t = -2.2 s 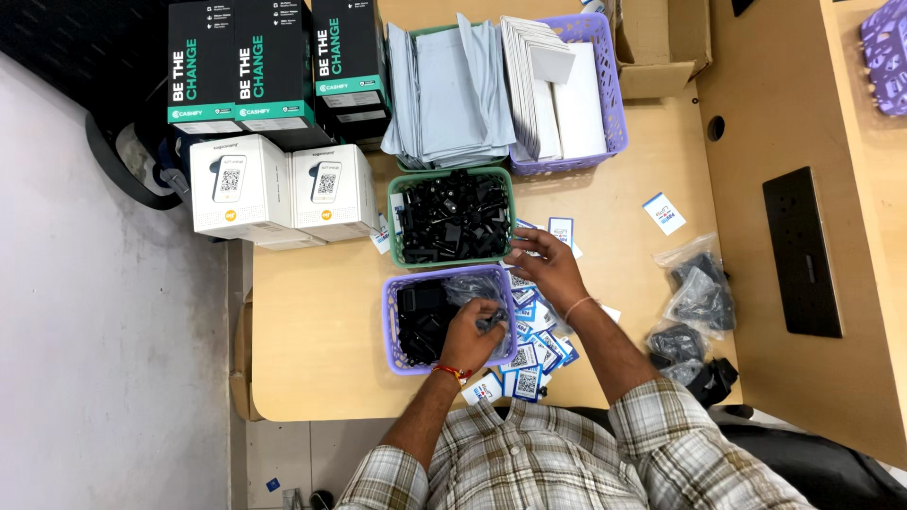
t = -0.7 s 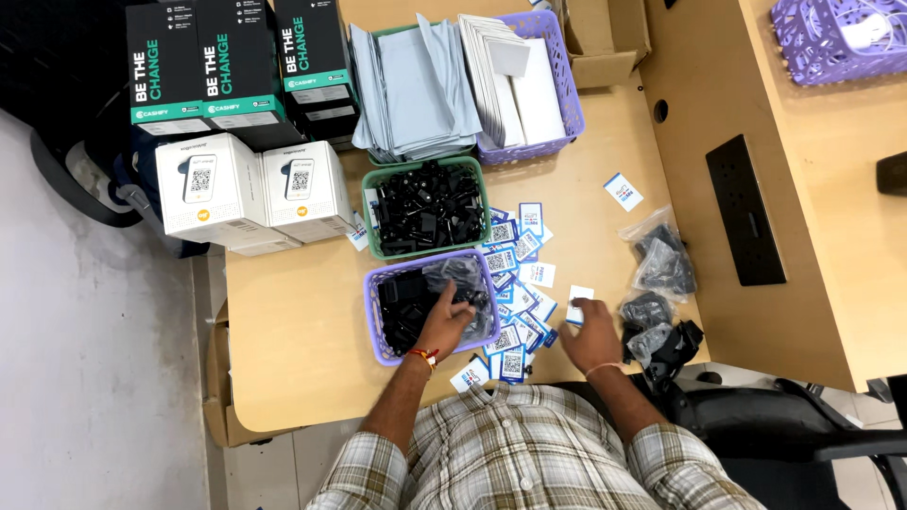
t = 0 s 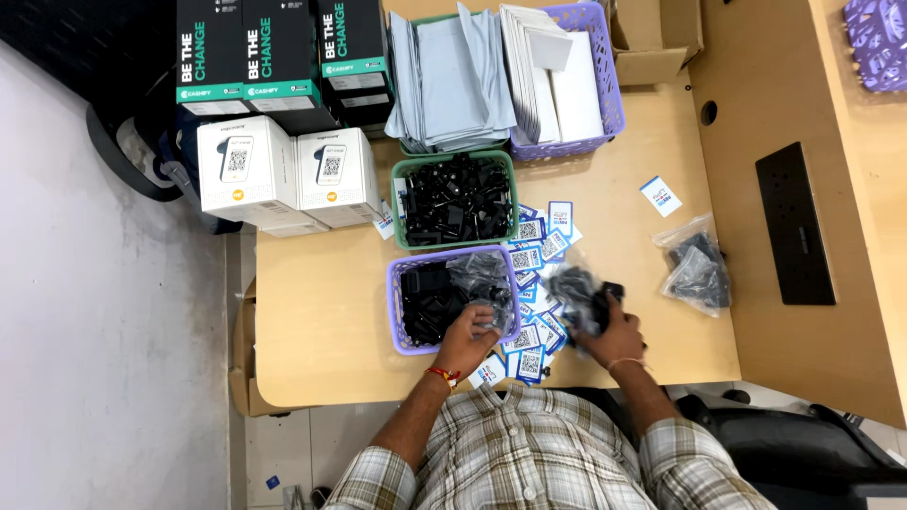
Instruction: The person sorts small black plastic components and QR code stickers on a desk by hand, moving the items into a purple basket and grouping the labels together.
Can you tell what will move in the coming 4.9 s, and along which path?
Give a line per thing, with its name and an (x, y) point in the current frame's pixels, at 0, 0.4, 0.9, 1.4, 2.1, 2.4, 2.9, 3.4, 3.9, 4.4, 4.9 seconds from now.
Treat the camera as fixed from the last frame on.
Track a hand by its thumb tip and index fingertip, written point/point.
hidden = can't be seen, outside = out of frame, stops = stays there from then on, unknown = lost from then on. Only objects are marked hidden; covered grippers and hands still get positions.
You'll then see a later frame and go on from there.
bunch of black plastic pieces: (601, 305) (570, 303) (559, 316) (505, 298) (441, 310) (434, 304) hidden hidden hidden hidden hidden
small clear bag of black parts: (570, 285) (551, 272) (547, 275) (547, 275) (547, 275) (547, 275) (547, 275) (559, 287) (569, 296) (517, 284) (478, 296)
small crumpled pouch of parts: (570, 315) (530, 306) (529, 303) (529, 303) (529, 303) (529, 303) (529, 303) (529, 303) (529, 303) (510, 305) hidden
left hand: (499, 331)/(490, 311) (505, 343)/(495, 320) (507, 343)/(500, 321) (521, 328)/(501, 274) (451, 337)/(422, 288) (436, 332)/(409, 286) (474, 336)/(448, 285) (496, 332)/(483, 287) (509, 344)/(515, 299) (536, 320)/(506, 258) (445, 295)/(453, 265)
right hand: (572, 334)/(612, 294) (560, 322)/(598, 276) (567, 301)/(571, 294) (527, 292)/(519, 283) (513, 316)/(511, 293) (557, 342)/(558, 296) (573, 345)/(584, 318) (517, 249)/(529, 226) (578, 322)/(574, 288) (535, 280)/(525, 279) (512, 311)/(512, 298)

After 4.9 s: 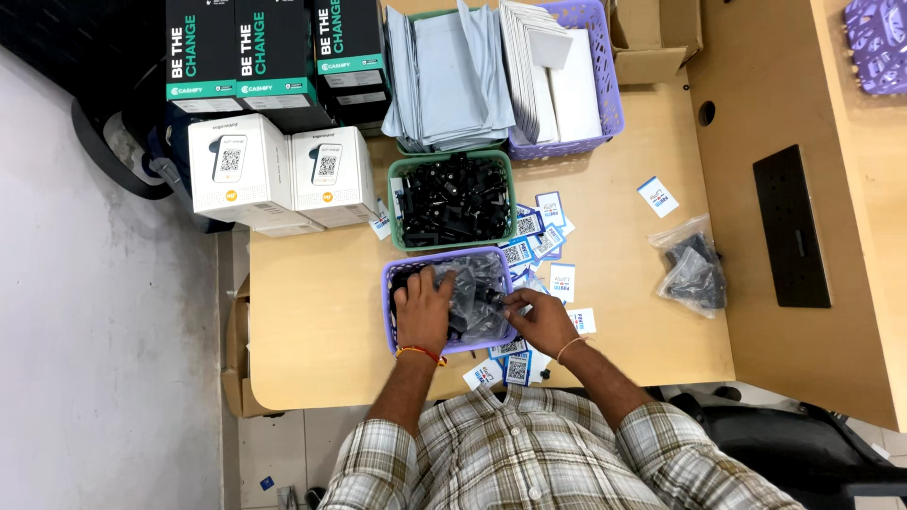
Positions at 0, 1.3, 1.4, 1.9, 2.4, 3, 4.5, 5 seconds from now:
clear zip bag of black parts: (690, 268) (690, 268) (690, 268) (690, 268) (690, 268) (623, 251) (565, 263) (570, 263)
small translucent plastic pouch: hidden (577, 290) (576, 282) (426, 249) (419, 220) stops
left hand: (441, 301)/(448, 271) (472, 330)/(453, 286) (491, 326)/(476, 280) (436, 260)/(423, 248) (477, 302)/(478, 286) (500, 325)/(500, 310) (445, 325)/(427, 278) (444, 315)/(407, 285)
right hand: (508, 316)/(508, 303) (557, 290)/(569, 289) (553, 276)/(565, 282) (505, 303)/(504, 300) (598, 302)/(627, 274) (605, 301)/(622, 259) (533, 314)/(535, 303) (561, 302)/(575, 265)

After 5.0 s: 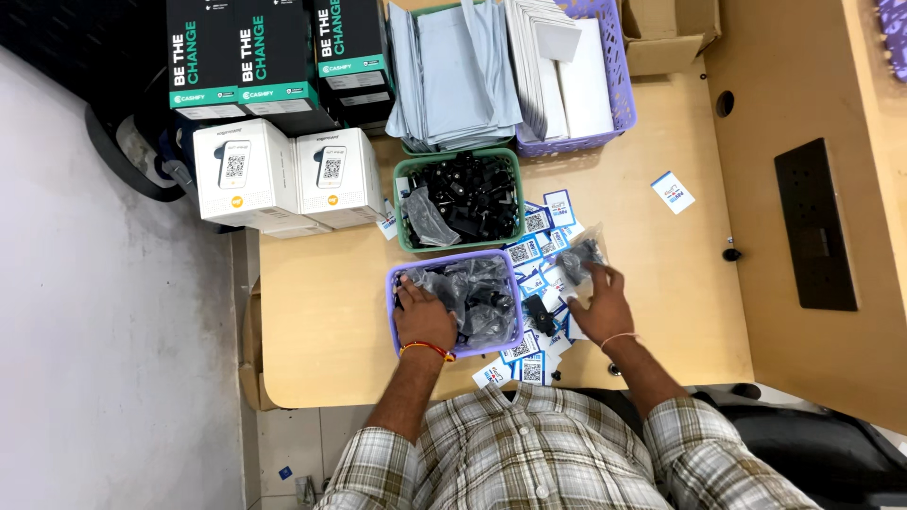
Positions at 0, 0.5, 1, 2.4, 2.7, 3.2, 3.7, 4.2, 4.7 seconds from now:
clear zip bag of black parts: (580, 262) (578, 262) (559, 255) (468, 285) stops
black plastic clip: (539, 315) (539, 315) (539, 315) (534, 293) (485, 329) hidden hidden hidden hidden
round black cap: (614, 370) (614, 370) (614, 370) (614, 370) (614, 370) (608, 368) (602, 366) (482, 336) (478, 336)
left hand: (451, 316)/(413, 286) (500, 339)/(502, 305) (508, 346)/(496, 300) (475, 350)/(463, 312) (468, 368)/(466, 330) (457, 366)/(478, 336) (467, 364)/(478, 333) (495, 344)/(496, 334) (490, 361)/(476, 330)
right hand: (570, 303)/(585, 265) (572, 294)/(574, 268) (553, 263)/(562, 251) (529, 310)/(535, 277) (499, 362)/(479, 326) (576, 334)/(572, 321) (599, 373)/(602, 361) (509, 347)/(508, 323) (559, 377)/(554, 372)

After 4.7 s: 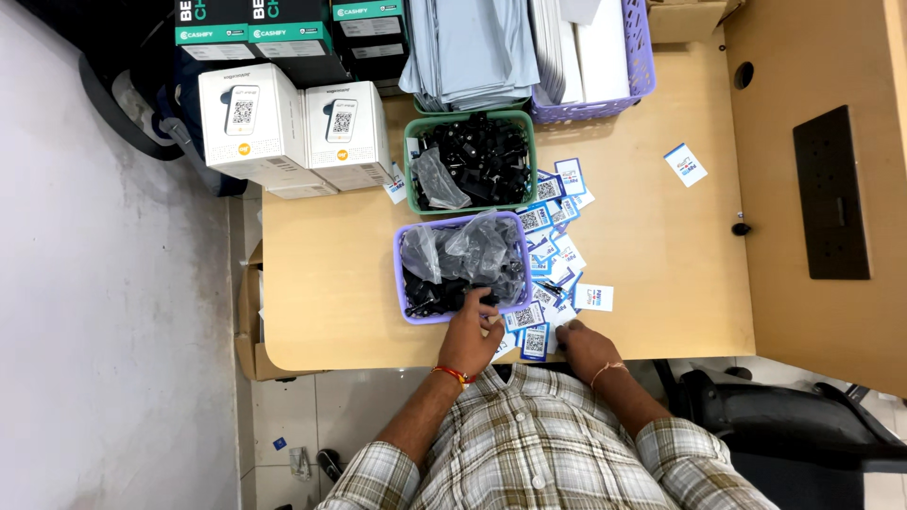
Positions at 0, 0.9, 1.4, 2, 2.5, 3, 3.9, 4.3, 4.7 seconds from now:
left hand: (500, 324)/(486, 293) (507, 348)/(503, 303) (501, 358)/(502, 303) (501, 359)/(503, 305) (501, 356)/(505, 306) (506, 351)/(507, 306) (514, 357)/(505, 310) (495, 337)/(490, 308) (423, 316)/(410, 319)
right hand: (566, 345)/(561, 340) (558, 304)/(558, 287) (544, 279)/(547, 277) (522, 312)/(517, 290) (524, 318)/(519, 306) (544, 344)/(520, 307) (550, 349)/(520, 306) (533, 331)/(516, 305) (524, 299)/(528, 290)

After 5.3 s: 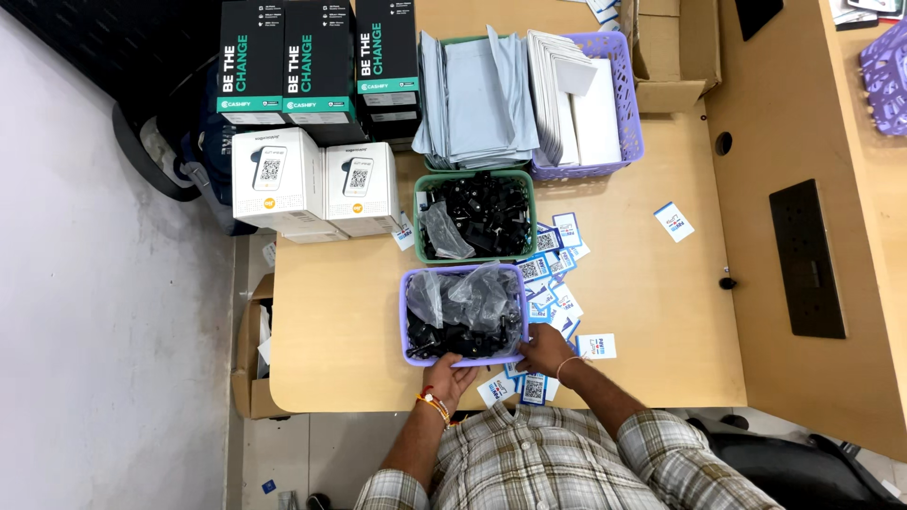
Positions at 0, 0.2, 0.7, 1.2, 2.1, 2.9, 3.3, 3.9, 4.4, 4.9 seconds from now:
purple basket of black parts: (463, 313) (424, 315) (351, 290) (347, 270) (338, 269) stops
green basket of black parts: (475, 217) (475, 217) (475, 217) (475, 217) (496, 240) (465, 264) (444, 256) stops
left hand: (457, 356)/(462, 355) (419, 358)/(421, 355) (350, 330)/(356, 330) (340, 305)/(355, 310) (455, 305)/(441, 303) (467, 318)/(473, 314) (460, 303)/(462, 299) (473, 323)/(478, 326) (500, 364)/(475, 341) (496, 361)/(481, 350)
right hand: (520, 344)/(519, 342) (487, 347)/(483, 337) (511, 324)/(511, 317) (533, 266)/(541, 263) (552, 268)/(543, 277) (528, 223)/(521, 208) (549, 310)/(533, 271) (561, 302)/(556, 260) (564, 325)/(544, 282) (575, 250)/(556, 236)

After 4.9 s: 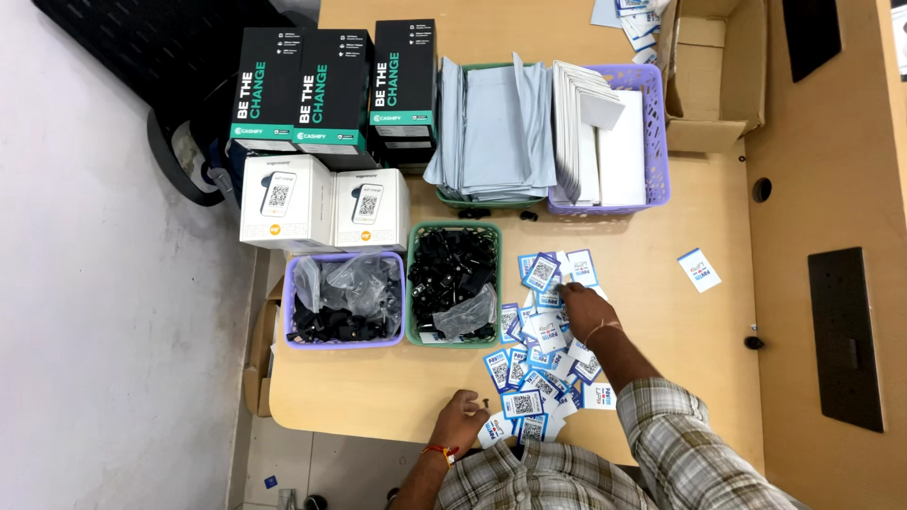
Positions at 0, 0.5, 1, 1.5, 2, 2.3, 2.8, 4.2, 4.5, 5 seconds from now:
small black plastic fitting: (529, 215) (529, 215) (529, 215) (529, 215) (522, 226) (527, 259) hidden hidden hidden hidden
oblong black plastic fitting: (473, 214) (473, 214) (473, 214) (473, 214) (473, 214) (473, 214) (473, 214) (547, 277) (502, 256) hidden
left hand: (486, 411)/(473, 395) (506, 397)/(499, 382) (509, 393)/(505, 377) (471, 312)/(472, 301) (468, 304)/(461, 285) (483, 310)/(477, 293) (481, 276)/(471, 255) (506, 309)/(506, 291) (506, 254)/(503, 234) (461, 253)/(468, 240)
right hand: (577, 303)/(559, 285) (592, 337)/(596, 335) (584, 336)/(596, 328) (523, 272)/(525, 264) (535, 242)/(524, 228) (529, 260)/(528, 259) (490, 188)/(469, 184) (546, 270)/(542, 264) (515, 232)/(512, 226) (493, 211)/(468, 202)

